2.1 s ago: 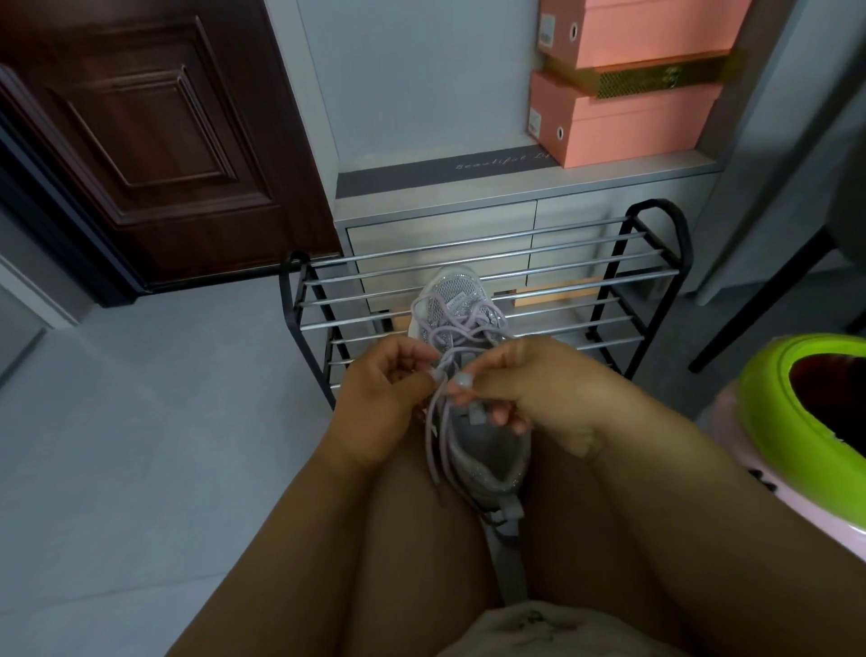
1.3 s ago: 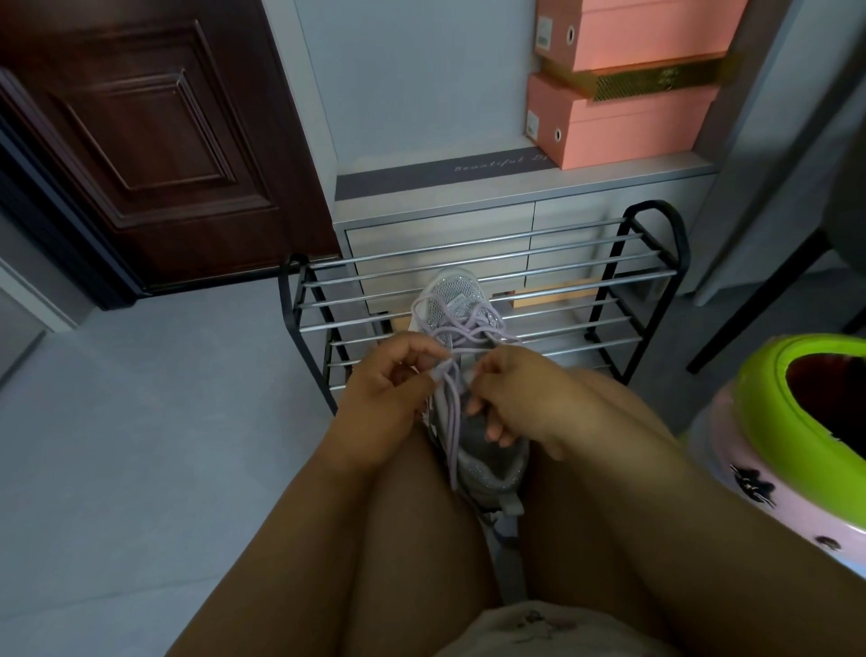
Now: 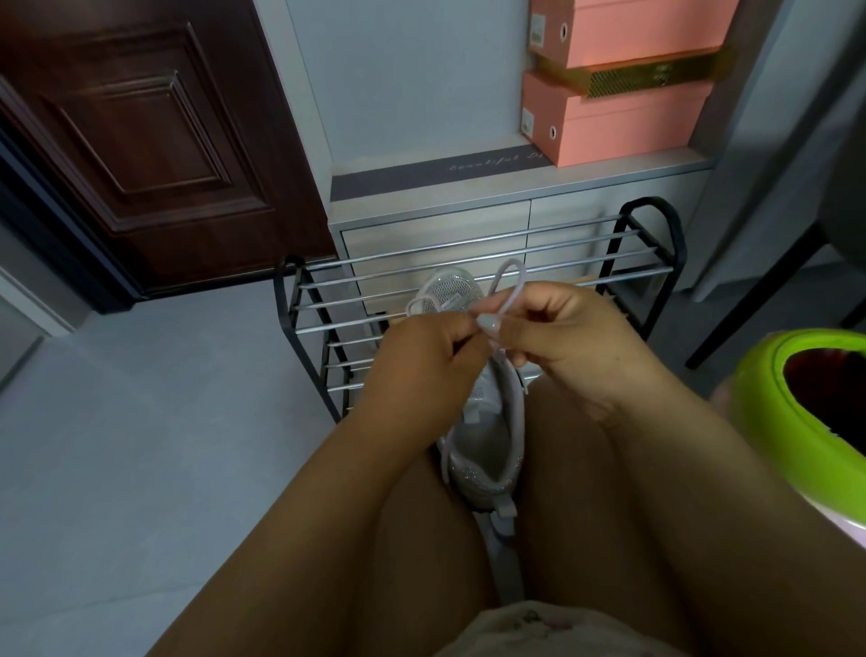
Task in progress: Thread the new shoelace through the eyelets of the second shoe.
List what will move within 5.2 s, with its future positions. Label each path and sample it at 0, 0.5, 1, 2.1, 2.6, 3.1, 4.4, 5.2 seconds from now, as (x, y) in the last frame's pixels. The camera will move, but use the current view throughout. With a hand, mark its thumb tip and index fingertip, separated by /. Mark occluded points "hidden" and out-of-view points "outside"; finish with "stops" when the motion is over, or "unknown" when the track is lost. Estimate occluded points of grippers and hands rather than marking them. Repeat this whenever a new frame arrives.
light gray sneaker: (474, 383) (473, 381) (474, 378) (470, 377) (471, 376) (470, 381) (473, 382) (478, 419)
lilac shoelace: (487, 314) (485, 330) (480, 336) (476, 338) (474, 338) (474, 341) (477, 354) (476, 393)
left hand: (490, 328)/(503, 358) (524, 355)/(505, 396) (503, 371)/(525, 385) (488, 357)/(499, 373) (475, 380)/(490, 380) (499, 357)/(484, 387) (476, 388)/(470, 415) (454, 425)/(436, 435)
right hand: (480, 317)/(474, 311) (524, 327)/(525, 312) (500, 346)/(489, 337) (488, 333)/(491, 355) (494, 403)/(480, 347) (508, 387)/(498, 349) (513, 393)/(492, 352) (514, 447)/(511, 408)

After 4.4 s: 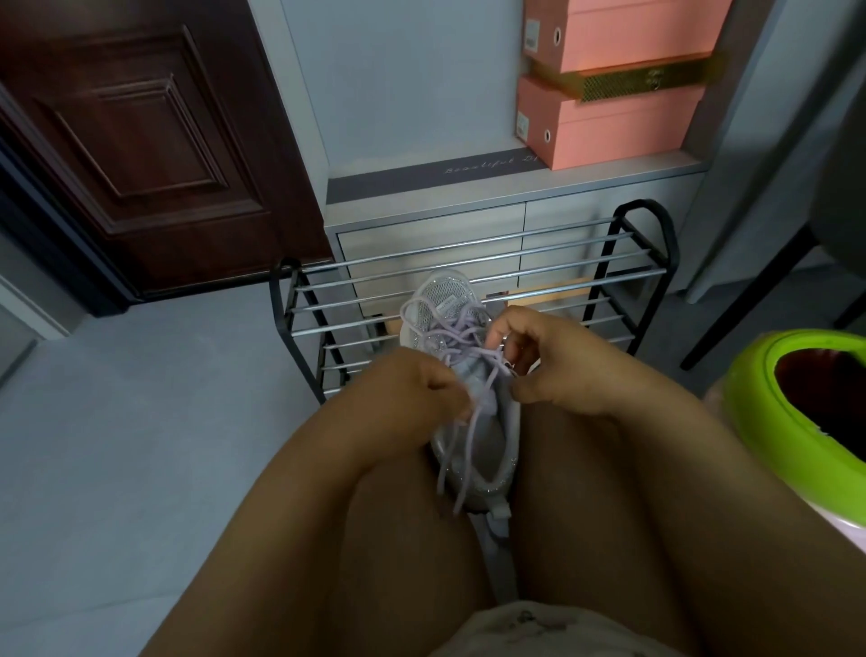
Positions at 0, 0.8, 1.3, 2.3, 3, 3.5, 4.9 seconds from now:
light gray sneaker: (468, 383) (472, 420) (489, 436) (486, 428) stops
lilac shoelace: (471, 355) (471, 394) (489, 410) (489, 397) stops
left hand: (470, 389)/(465, 416) (448, 426)/(430, 436) (472, 440)/(449, 440) (452, 367)/(450, 394) (446, 365)/(445, 389) (447, 365)/(447, 389) (440, 363)/(440, 391)
right hand: (508, 394)/(486, 353) (508, 447)/(505, 409) (536, 442)/(536, 410) (498, 369)/(504, 368) (506, 363)/(519, 366) (487, 375)/(490, 373) (498, 368)/(513, 381)

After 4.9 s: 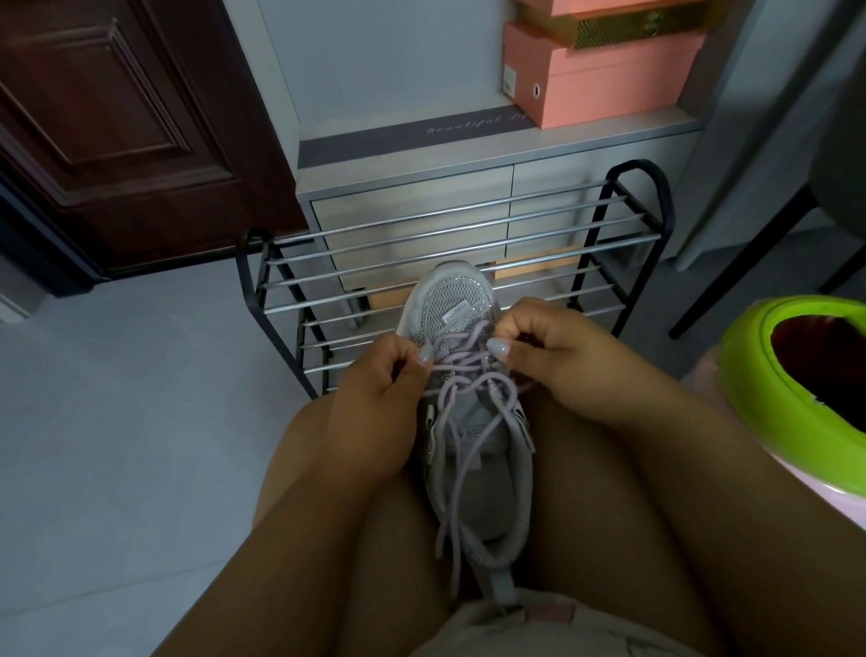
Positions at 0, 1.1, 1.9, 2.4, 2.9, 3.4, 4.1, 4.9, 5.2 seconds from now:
left hand: (422, 341)/(422, 372) (462, 348)/(447, 375) (432, 341)/(433, 378) (432, 337)/(436, 358) (461, 352)/(456, 371) (440, 339)/(444, 366) (451, 354)/(439, 383) (419, 350)/(432, 365) (434, 346)/(432, 360)
right hand: (486, 345)/(503, 359) (485, 333)/(502, 351) (490, 332)/(507, 349) (479, 343)/(498, 357) (475, 346)/(485, 352) (478, 354)/(488, 356) (472, 361)/(490, 369) (502, 339)/(511, 348) (492, 334)/(505, 333)

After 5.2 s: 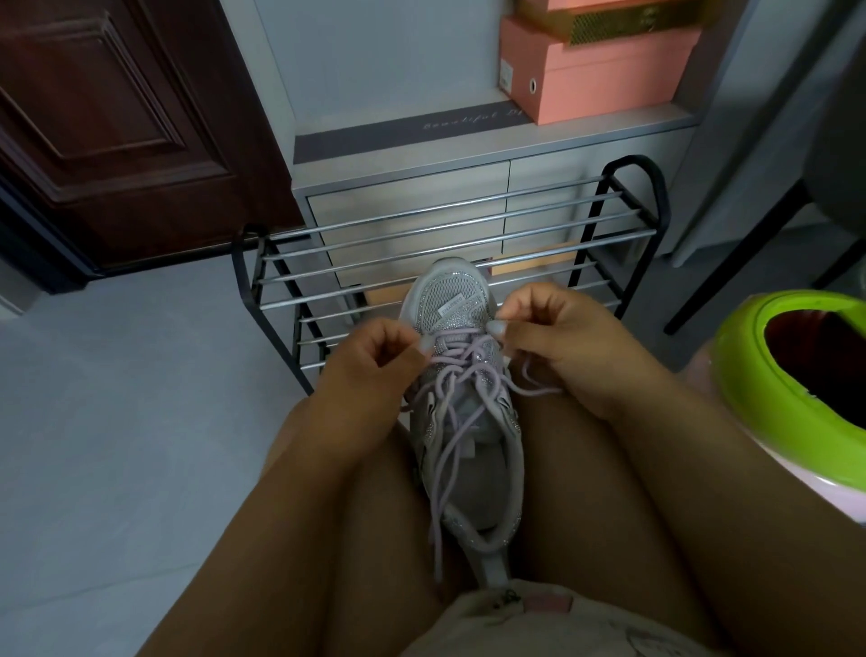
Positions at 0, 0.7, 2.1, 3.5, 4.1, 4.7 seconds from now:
left hand: (430, 340)/(428, 354) (450, 372)/(439, 380) (453, 382)/(430, 385) (432, 380)/(422, 385) (437, 381)/(422, 389) (440, 379)/(421, 388)
right hand: (488, 328)/(500, 327) (463, 371)/(483, 376) (460, 374)/(483, 374) (487, 346)/(500, 349) (497, 336)/(508, 342) (480, 333)/(489, 363)

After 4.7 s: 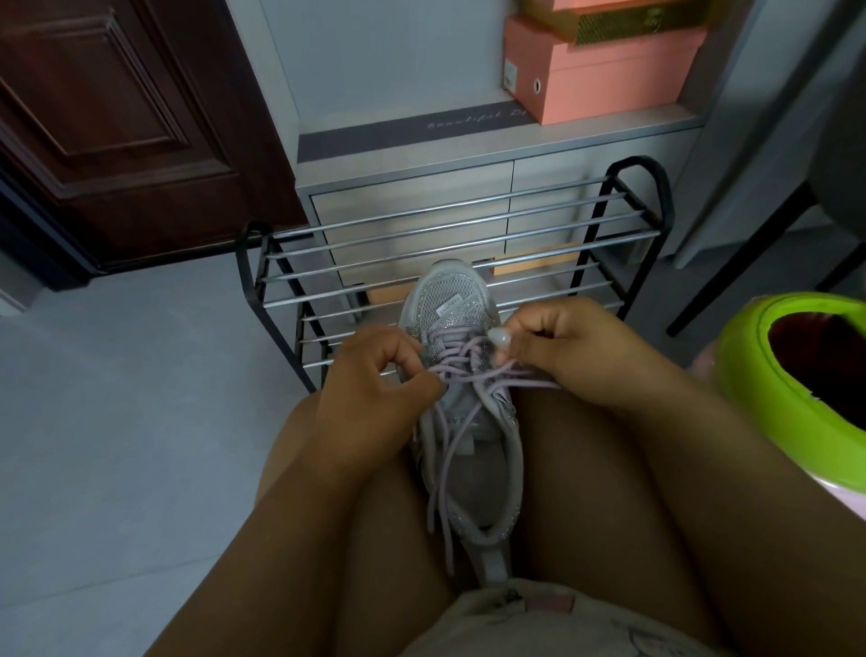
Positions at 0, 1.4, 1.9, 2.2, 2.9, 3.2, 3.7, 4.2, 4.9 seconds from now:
left hand: (445, 378)/(425, 387) (444, 343)/(451, 368) (473, 356)/(454, 369) (410, 322)/(421, 339) (396, 309)/(411, 332) (474, 354)/(456, 368) (468, 352)/(450, 377) (477, 354)/(452, 378) (462, 384)/(439, 390)
right hand: (485, 332)/(494, 362) (507, 293)/(497, 340) (505, 291)/(495, 342) (508, 285)/(499, 340) (507, 286)/(498, 342) (505, 293)/(495, 341) (505, 292)/(495, 341) (503, 292)/(494, 343) (464, 404)/(488, 387)

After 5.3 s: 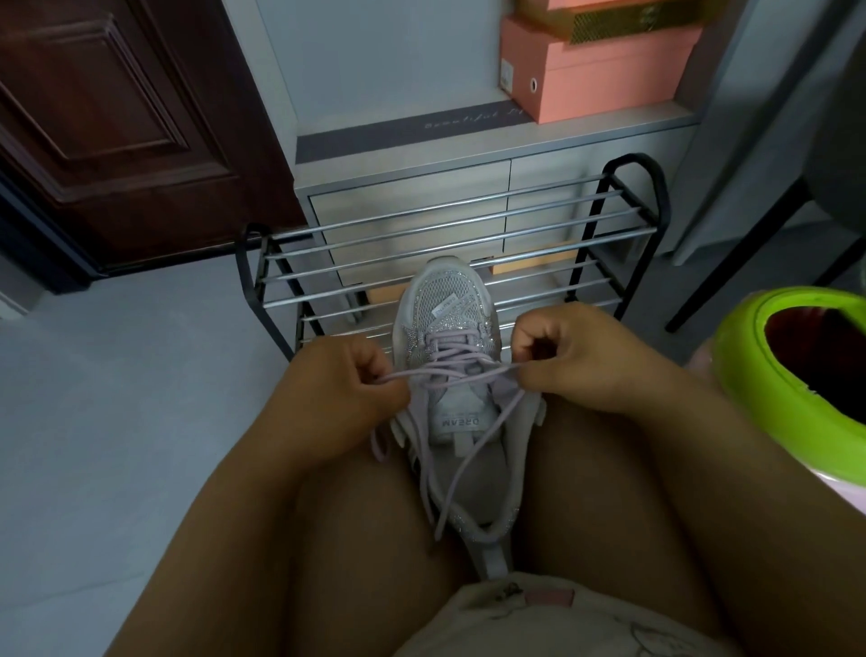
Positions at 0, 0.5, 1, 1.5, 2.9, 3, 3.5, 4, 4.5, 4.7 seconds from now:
lilac shoelace: (459, 374) (448, 376) (454, 378) (461, 387) (442, 386) (444, 386) (453, 377) (443, 390) (455, 385) (447, 390)
left hand: (402, 382)/(389, 398) (428, 372)/(411, 386) (424, 381)/(411, 393) (467, 414)/(468, 388) (445, 404)/(446, 385) (442, 403)/(442, 383) (440, 405)/(441, 382) (442, 406)/(442, 385) (433, 408)/(445, 384) (435, 402)/(443, 386)
right hand: (514, 378)/(525, 373) (455, 390)/(461, 366) (485, 381)/(489, 378) (489, 395)/(489, 393) (448, 386)/(453, 382) (452, 374)/(460, 370) (469, 360)/(480, 365) (443, 394)/(448, 388) (488, 406)/(493, 405) (458, 396)/(468, 397)

